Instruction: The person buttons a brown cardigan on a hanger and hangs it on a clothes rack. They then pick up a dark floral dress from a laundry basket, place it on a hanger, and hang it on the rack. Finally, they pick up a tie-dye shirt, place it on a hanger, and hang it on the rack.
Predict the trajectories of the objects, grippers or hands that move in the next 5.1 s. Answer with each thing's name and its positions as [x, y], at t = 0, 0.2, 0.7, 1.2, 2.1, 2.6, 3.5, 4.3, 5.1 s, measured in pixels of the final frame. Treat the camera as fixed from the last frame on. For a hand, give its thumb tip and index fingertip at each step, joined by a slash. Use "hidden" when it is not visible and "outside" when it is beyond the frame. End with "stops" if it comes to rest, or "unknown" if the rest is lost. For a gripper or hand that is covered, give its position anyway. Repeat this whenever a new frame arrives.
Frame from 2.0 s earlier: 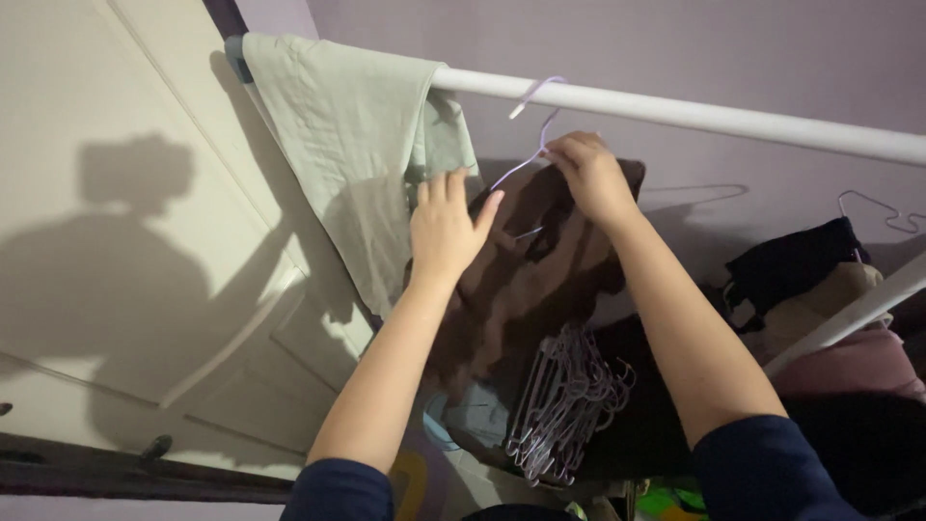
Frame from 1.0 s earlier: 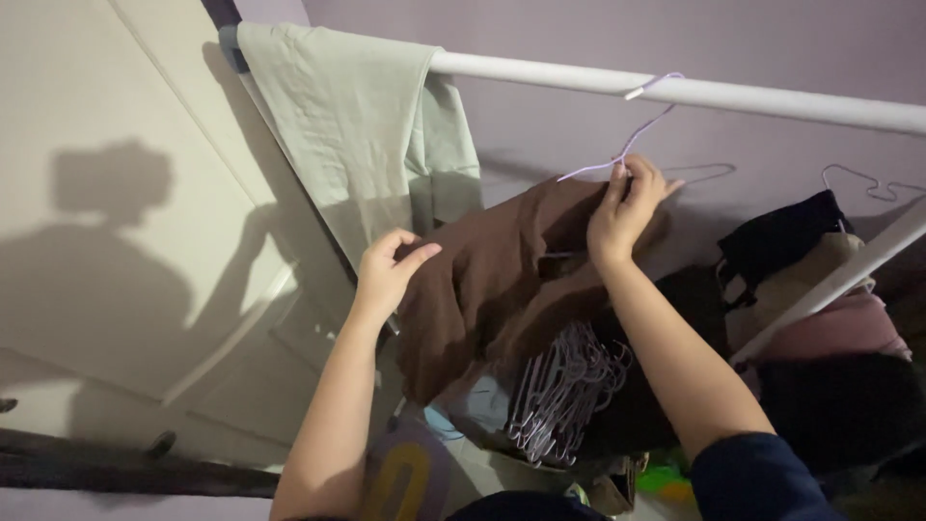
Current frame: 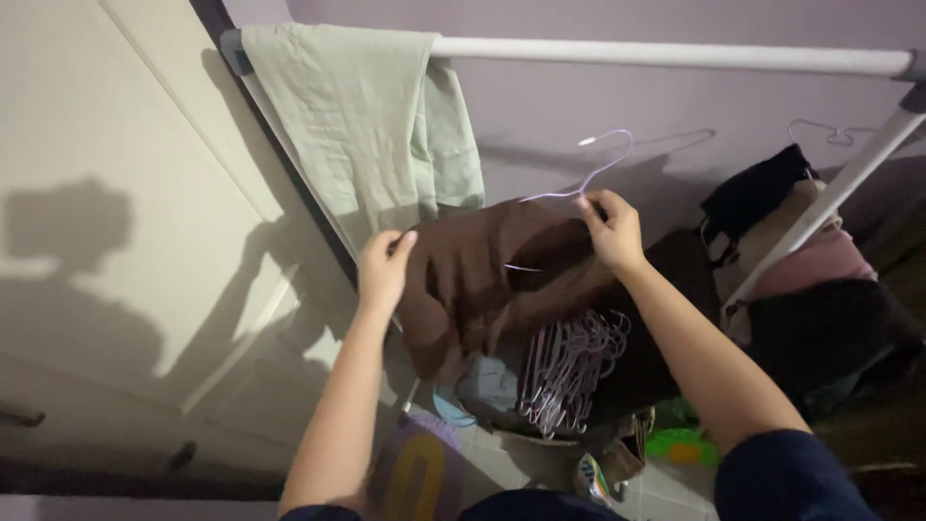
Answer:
brown cardigan: [506, 282] [495, 289] [553, 313] [597, 309] [780, 272] [762, 267] [758, 286] [692, 382] [692, 382]
purple wire hanger: [579, 195] [550, 196] [556, 185] [637, 177] [907, 93] [881, 96] [890, 98] hidden hidden
left hand: [415, 232]/[406, 236] [393, 232]/[370, 222] [488, 203]/[490, 182] [563, 236]/[523, 173] [606, 294]/[602, 282] [586, 305]/[585, 299] [707, 268]/[696, 233] outside outside
right hand: [578, 200]/[580, 201] [553, 197]/[555, 194] [567, 191]/[568, 188] [634, 186]/[631, 190] [885, 110]/[886, 129] [859, 117]/[858, 125] [870, 172]/[922, 130] outside outside

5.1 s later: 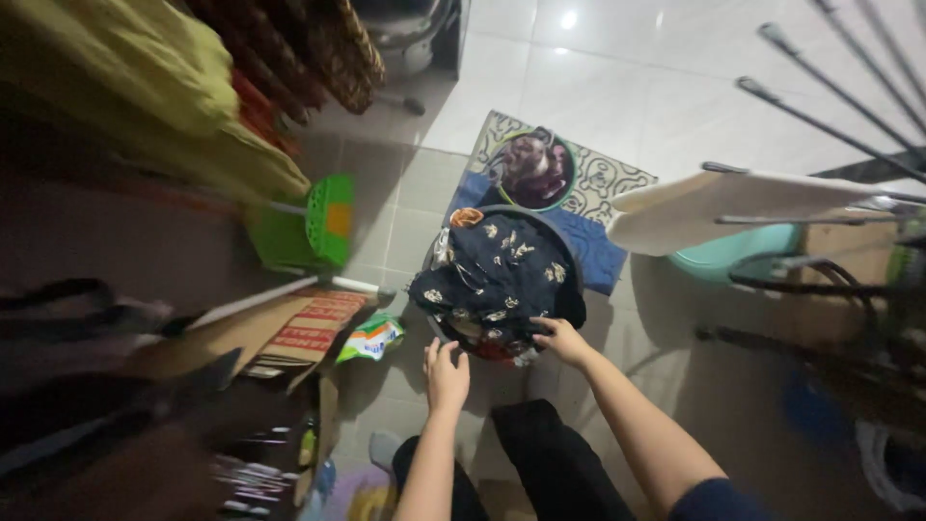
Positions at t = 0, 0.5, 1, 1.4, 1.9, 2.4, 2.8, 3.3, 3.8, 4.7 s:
dark floral dress: [499, 275] [487, 248] [475, 286] [479, 403] [362, 507] [313, 405] outside outside outside outside
left hand: [465, 355]/[457, 344] [453, 349]/[448, 343] [496, 336]/[439, 290] [442, 332]/[438, 290] outside/[95, 381] outside [245, 457]/[198, 429] outside unknown
right hand: [530, 339]/[527, 320] [519, 278]/[522, 273] [509, 302]/[491, 280] [516, 334]/[488, 278] [531, 162]/[559, 75] [494, 54]/[478, 30] unknown

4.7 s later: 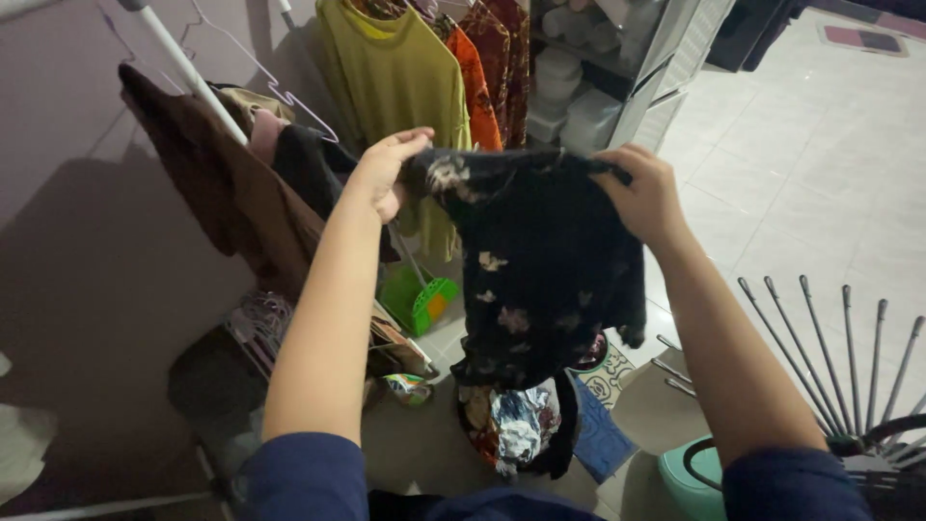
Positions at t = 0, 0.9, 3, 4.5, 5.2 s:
dark floral dress: [543, 260] [504, 292] [531, 172] [541, 170] [522, 180]
left hand: [430, 136]/[432, 128] [487, 198]/[505, 182] outside outside outside
right hand: [587, 172]/[587, 158] [522, 256]/[539, 205] unknown

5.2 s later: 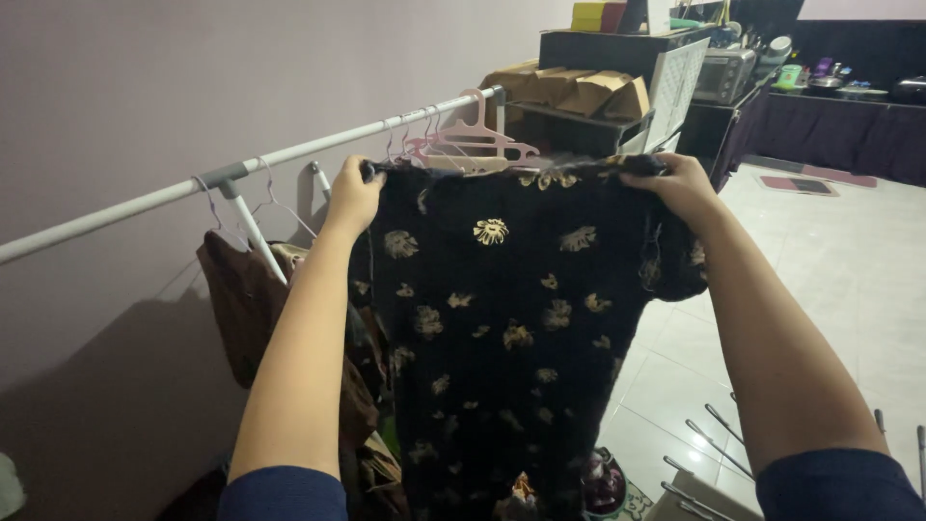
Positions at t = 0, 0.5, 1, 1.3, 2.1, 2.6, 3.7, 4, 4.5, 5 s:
dark floral dress: [506, 318] [512, 322] [474, 434] [381, 436] outside outside outside outside outside [280, 515]
light gray plastic hanger: hidden hidden hidden hidden hidden hidden hidden hidden [237, 481] [363, 435]
left hand: [384, 176]/[371, 162] [427, 220]/[394, 187] [471, 394]/[452, 381] [343, 445]/[345, 441] outside outside [26, 513]/outside outside [83, 518]/outside [256, 418]/[262, 426]
right hand: [617, 184]/[632, 170] [610, 167]/[622, 162] [437, 292]/[443, 281] [358, 301]/[369, 301] [267, 465]/[279, 466] [298, 474]/[311, 463] [309, 463]/[317, 451] [297, 455]/[302, 454] [285, 423]/[281, 419] [409, 381]/[392, 404]

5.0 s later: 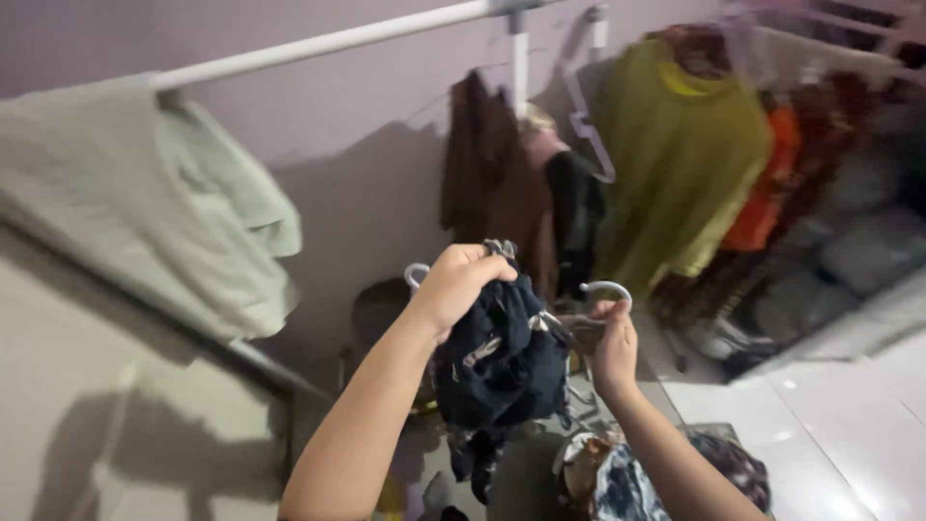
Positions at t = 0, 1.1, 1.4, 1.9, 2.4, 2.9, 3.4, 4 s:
dark floral dress: [499, 362] [726, 449] [712, 447] [729, 439] [737, 443] [740, 445] [714, 441] [748, 463]
light gray plastic hanger: [557, 321] outside outside outside outside [846, 378] [890, 383] [880, 377]
left hand: [508, 271]/[509, 280] [780, 377]/[758, 315] [715, 326]/[693, 305] [795, 280]/[778, 277] [856, 287]/[830, 285] [885, 287]/[852, 266] [696, 305]/[713, 278] [712, 272]/[714, 267]
right hand: [627, 299]/[596, 310] [916, 405]/outside [925, 423]/outside [922, 455]/outside outside outside/[912, 404] outside outside

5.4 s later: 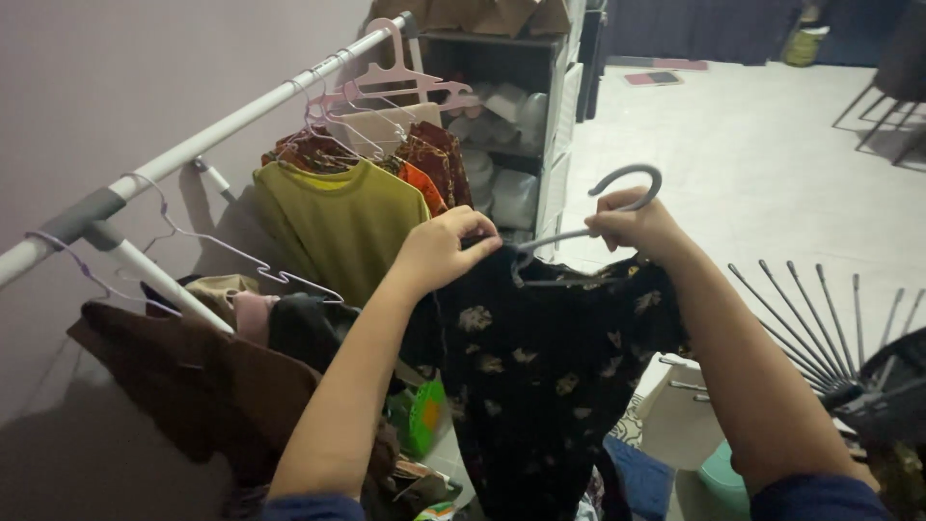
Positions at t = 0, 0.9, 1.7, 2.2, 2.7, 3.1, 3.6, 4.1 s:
dark floral dress: [535, 369] [489, 347] [544, 312] [551, 307] [477, 383] outside outside outside
light gray plastic hanger: [586, 249] [482, 192] [535, 139] [501, 167] [343, 180] [177, 369] outside outside
left hand: [501, 248]/[493, 236] [451, 194]/[448, 204] [514, 147]/[485, 131] [534, 306]/[480, 296] [456, 384]/[405, 433] outside outside outside
right hand: [588, 228]/[599, 238] [660, 228]/[660, 217] [570, 127]/[575, 135] [539, 153]/[536, 143] [385, 145]/[385, 133] [237, 308]/[222, 300] [84, 472]/[74, 465] outside

